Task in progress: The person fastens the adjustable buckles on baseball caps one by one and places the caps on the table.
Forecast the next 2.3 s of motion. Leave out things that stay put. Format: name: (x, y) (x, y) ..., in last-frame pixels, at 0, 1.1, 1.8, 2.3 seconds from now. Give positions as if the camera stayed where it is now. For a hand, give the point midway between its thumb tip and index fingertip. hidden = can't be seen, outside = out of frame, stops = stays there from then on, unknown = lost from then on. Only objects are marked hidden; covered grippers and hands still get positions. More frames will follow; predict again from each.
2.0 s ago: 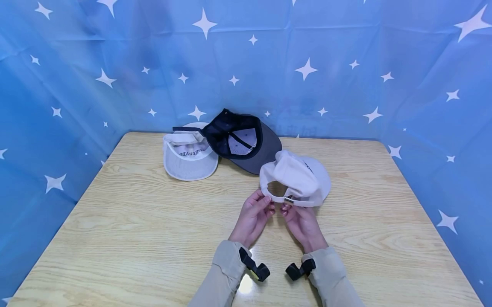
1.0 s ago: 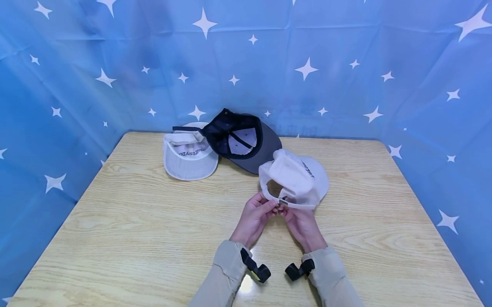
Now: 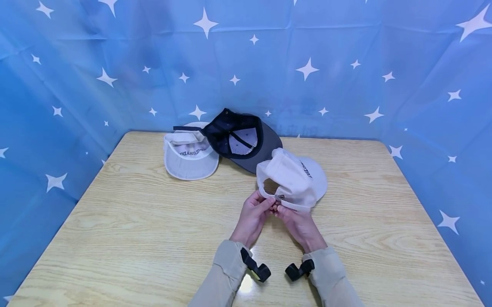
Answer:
left hand: (279, 198) (282, 199) (275, 191) (264, 186)
right hand: (286, 204) (291, 199) (295, 191) (323, 184)

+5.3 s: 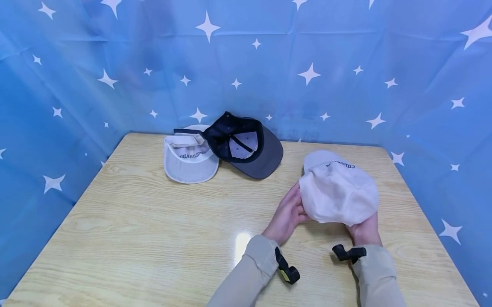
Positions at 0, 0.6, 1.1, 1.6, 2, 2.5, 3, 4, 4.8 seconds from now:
left hand: (308, 187) (313, 181) (317, 182) (319, 185) (321, 187) (326, 191) (323, 189) (313, 184) (285, 181)

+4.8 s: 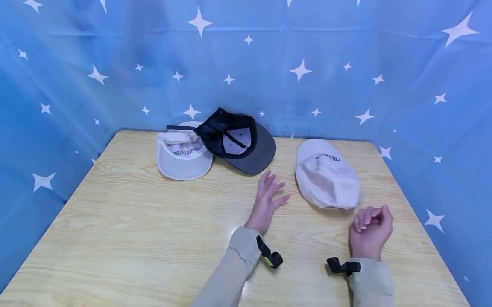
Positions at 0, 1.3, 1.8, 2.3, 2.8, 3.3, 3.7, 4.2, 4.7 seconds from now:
dark navy baseball cap: (236, 141) (235, 142) (235, 148) (237, 153) (241, 155) (247, 156) (247, 155) (249, 150) (253, 144)
left hand: (278, 176) (242, 169) (229, 175) (225, 178) (226, 178) (239, 182) stops
right hand: (386, 211) (302, 181) (294, 176) (283, 176) (280, 177) (281, 179) (280, 181) (280, 186) (281, 189)

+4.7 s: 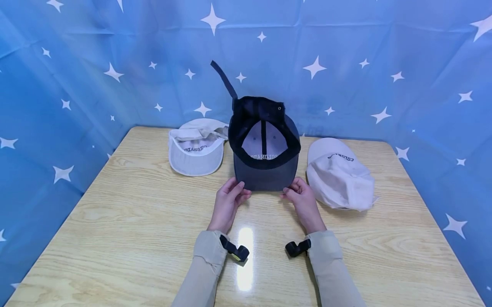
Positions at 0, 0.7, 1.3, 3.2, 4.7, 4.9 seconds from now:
dark navy baseball cap: (264, 142) (267, 148) (269, 153) (260, 178) (253, 171) (254, 169)
left hand: (250, 182) (249, 180) (248, 179) (235, 177) unknown
right hand: (292, 189) (289, 183) (292, 182) (294, 178) (282, 196) (282, 192)

